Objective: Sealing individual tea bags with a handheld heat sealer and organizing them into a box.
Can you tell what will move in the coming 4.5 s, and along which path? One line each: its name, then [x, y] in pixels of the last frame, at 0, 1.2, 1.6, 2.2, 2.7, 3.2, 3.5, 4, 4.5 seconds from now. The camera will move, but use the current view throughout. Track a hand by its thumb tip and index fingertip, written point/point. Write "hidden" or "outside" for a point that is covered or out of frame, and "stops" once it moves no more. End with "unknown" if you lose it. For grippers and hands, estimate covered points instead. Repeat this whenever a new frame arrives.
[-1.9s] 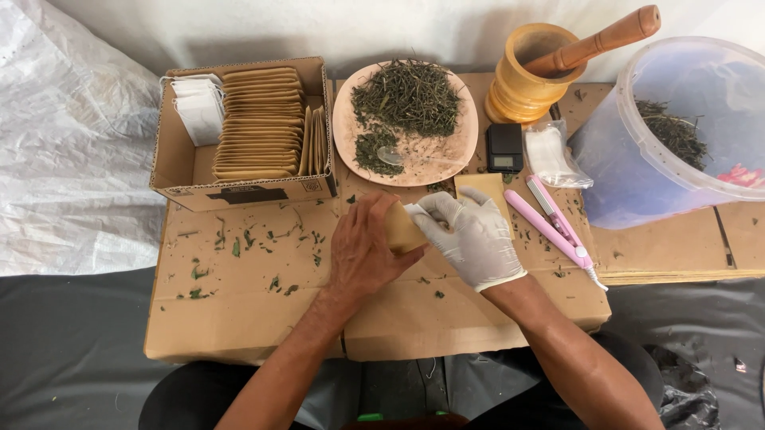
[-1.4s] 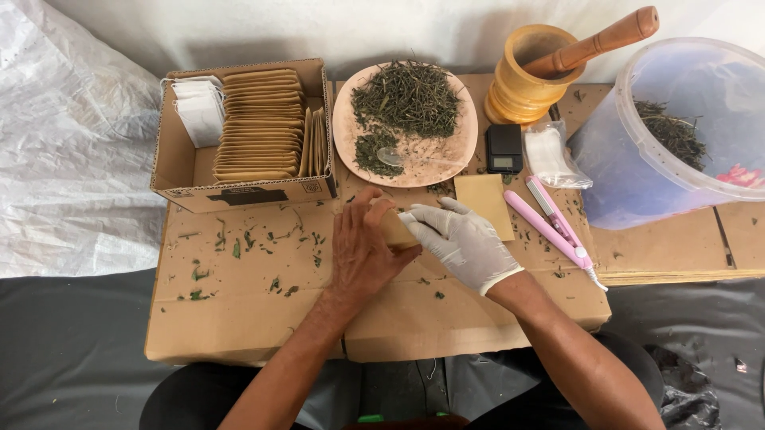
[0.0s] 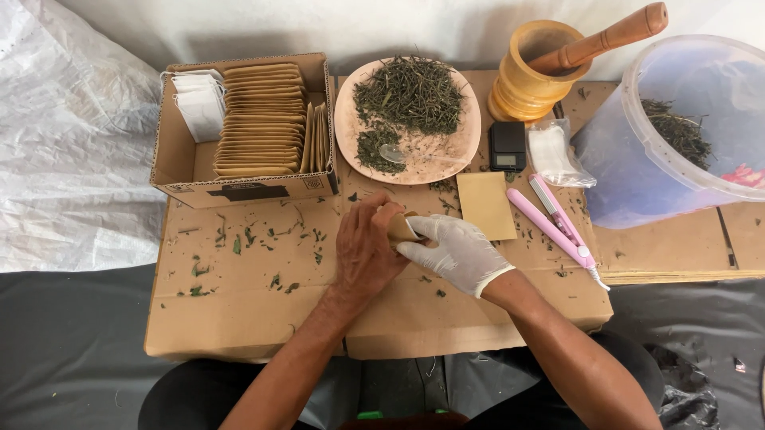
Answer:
brown paper pouch: [399, 228] [403, 218] [403, 218] [404, 227] [403, 227] [387, 210] [381, 205] [410, 218] [402, 252]
left hand: [421, 237]/[402, 209] [370, 206]/[392, 200] [382, 203]/[400, 214] [403, 212]/[399, 240] [404, 217]/[416, 223] [368, 208]/[396, 208] [358, 201]/[389, 210] [384, 225]/[406, 224] [393, 218]/[394, 212]
right hand: [399, 249]/[396, 237] [411, 235]/[398, 212] [411, 233]/[398, 213] [417, 248]/[401, 226] [413, 241]/[400, 224] [424, 217]/[418, 194] [420, 198]/[429, 180] [428, 198]/[433, 196] [409, 221]/[414, 217]

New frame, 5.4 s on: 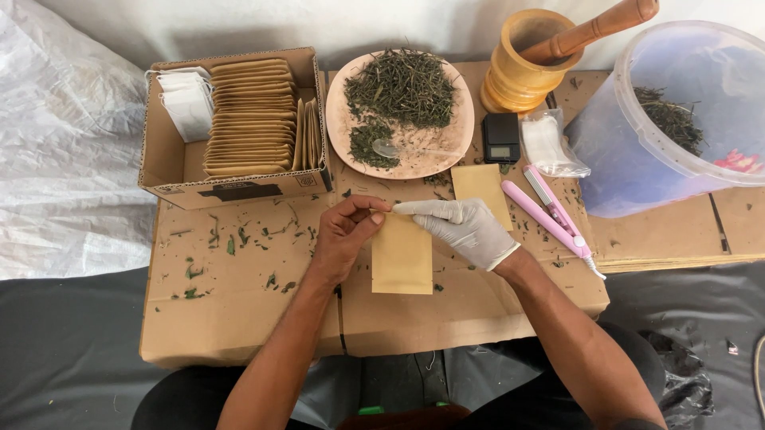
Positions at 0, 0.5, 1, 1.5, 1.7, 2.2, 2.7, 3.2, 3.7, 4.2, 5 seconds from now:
brown paper pouch: [402, 252] [398, 254] [401, 256] [400, 250] [398, 242] [402, 243] [401, 218] [400, 216] [408, 224] [407, 226] [395, 226]
pink handheld heat sealer: [547, 214] [547, 214] [547, 214] [547, 214] [547, 214] [547, 214] [550, 212] [569, 216] [479, 223] [442, 211] [424, 209]
left hand: [381, 211]/[386, 206] [382, 212]/[388, 210] [389, 218]/[402, 212] [381, 212]/[392, 211] [377, 212]/[384, 196] [375, 207]/[381, 188] [387, 212]/[392, 201] [376, 207]/[385, 203] [385, 213]/[394, 208] [385, 215]/[392, 210] [388, 217]/[385, 180]
right hand: [407, 221]/[399, 204] [409, 224]/[403, 205] [406, 223]/[408, 219] [415, 215]/[419, 211] [406, 225]/[408, 198] [424, 206]/[425, 217] [538, 205]/[567, 174] [549, 232]/[573, 199] [459, 253]/[469, 199] [429, 232]/[437, 194] [415, 226]/[419, 196]

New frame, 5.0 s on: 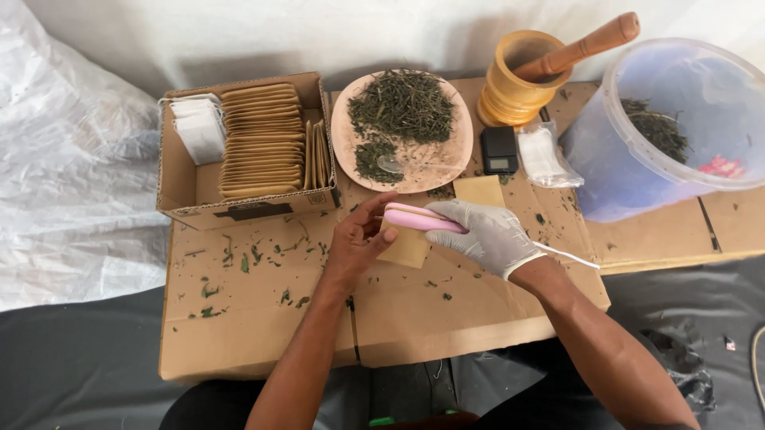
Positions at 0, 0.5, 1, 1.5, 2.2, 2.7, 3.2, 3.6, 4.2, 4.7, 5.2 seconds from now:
pink handheld heat sealer: [433, 221] [420, 217] [420, 220] [422, 223] [426, 216] [430, 212] [431, 209] stops
left hand: [399, 230]/[394, 195] [388, 221]/[388, 200] [391, 222]/[391, 202] [394, 224]/[396, 203] [391, 219]/[398, 209] [384, 211]/[401, 206] stops
right hand: [425, 238]/[427, 208] [414, 236]/[409, 209] [406, 236]/[407, 207] [408, 239]/[410, 207] [414, 231]/[417, 202] [416, 226]/[420, 197] [417, 224]/[420, 193] [419, 223]/[421, 193] stops

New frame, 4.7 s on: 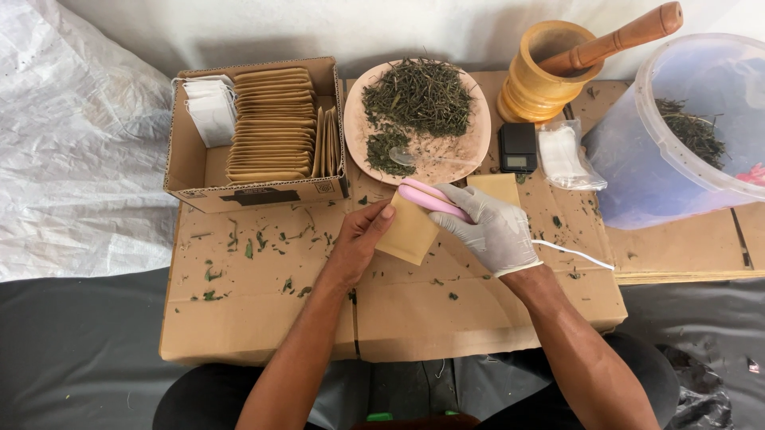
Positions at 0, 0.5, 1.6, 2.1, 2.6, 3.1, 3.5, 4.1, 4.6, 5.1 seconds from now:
right hand: [434, 216]/[439, 187] [433, 217]/[438, 186] [421, 213]/[432, 184] [427, 214]/[431, 191] [432, 217]/[424, 211] [429, 214]/[427, 200] [425, 217]/[431, 191] [425, 215]/[435, 188] stops

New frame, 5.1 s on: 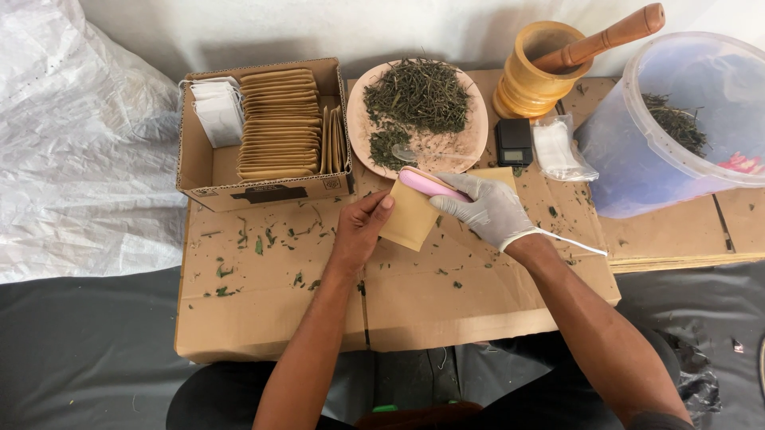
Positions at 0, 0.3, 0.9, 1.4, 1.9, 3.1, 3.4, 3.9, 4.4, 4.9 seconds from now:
brown paper pouch: [410, 214] [410, 214] [410, 213] [410, 213] [410, 212] [410, 214] [411, 214] [407, 203] [410, 207] [317, 162]
pink handheld heat sealer: [441, 189] [441, 188] [441, 188] [440, 187] [440, 187] [441, 190] [441, 193] [513, 174] [556, 200] [549, 202]
left hand: [396, 197]/[407, 188] [394, 197]/[406, 189] [395, 196]/[405, 186] [394, 196]/[405, 186] [395, 196]/[406, 183] [395, 199]/[408, 188] [395, 200]/[408, 190] [383, 196]/[396, 186] [390, 201]/[400, 187] [287, 166]/[292, 143]
right hand: [427, 202]/[438, 176] [428, 204]/[436, 176] [428, 202]/[435, 173] [427, 202]/[435, 172] [426, 201]/[434, 171] [425, 204]/[434, 174] [423, 209]/[431, 173] [482, 188]/[495, 144] [544, 213]/[561, 180] [534, 222]/[554, 190]

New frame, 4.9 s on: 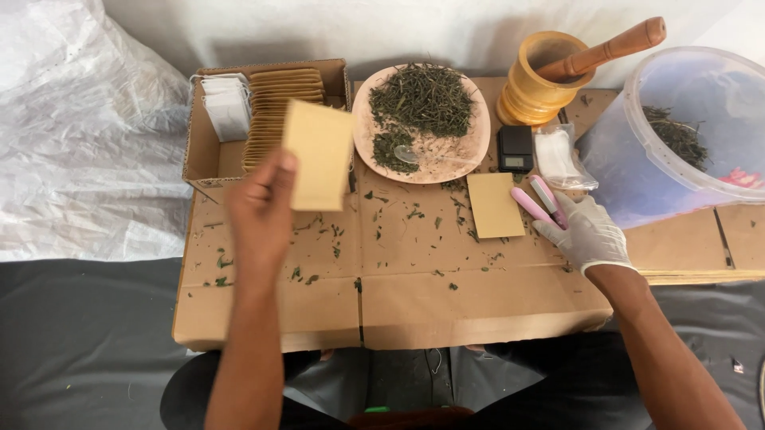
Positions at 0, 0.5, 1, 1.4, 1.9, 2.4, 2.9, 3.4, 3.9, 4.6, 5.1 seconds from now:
brown paper pouch: [317, 156] [278, 114] [311, 107] [316, 112] [319, 112] [324, 114] [334, 112] [338, 115] hidden hidden hidden
left hand: [288, 159]/[293, 137] [257, 103]/[262, 80] [291, 96]/[303, 103] [299, 98]/[298, 80] [304, 97]/[299, 76] [308, 103]/[305, 74] [329, 124]/[326, 88] [354, 127]/[330, 97] [366, 134]/[329, 99] [375, 140]/[332, 100] [373, 140]/[334, 92]
right hand: [531, 227]/[552, 197] [533, 221]/[539, 178] [535, 221]/[544, 187] [527, 224]/[554, 194] [529, 223]/[554, 193] [535, 221]/[548, 187] [528, 223]/[552, 192] stops

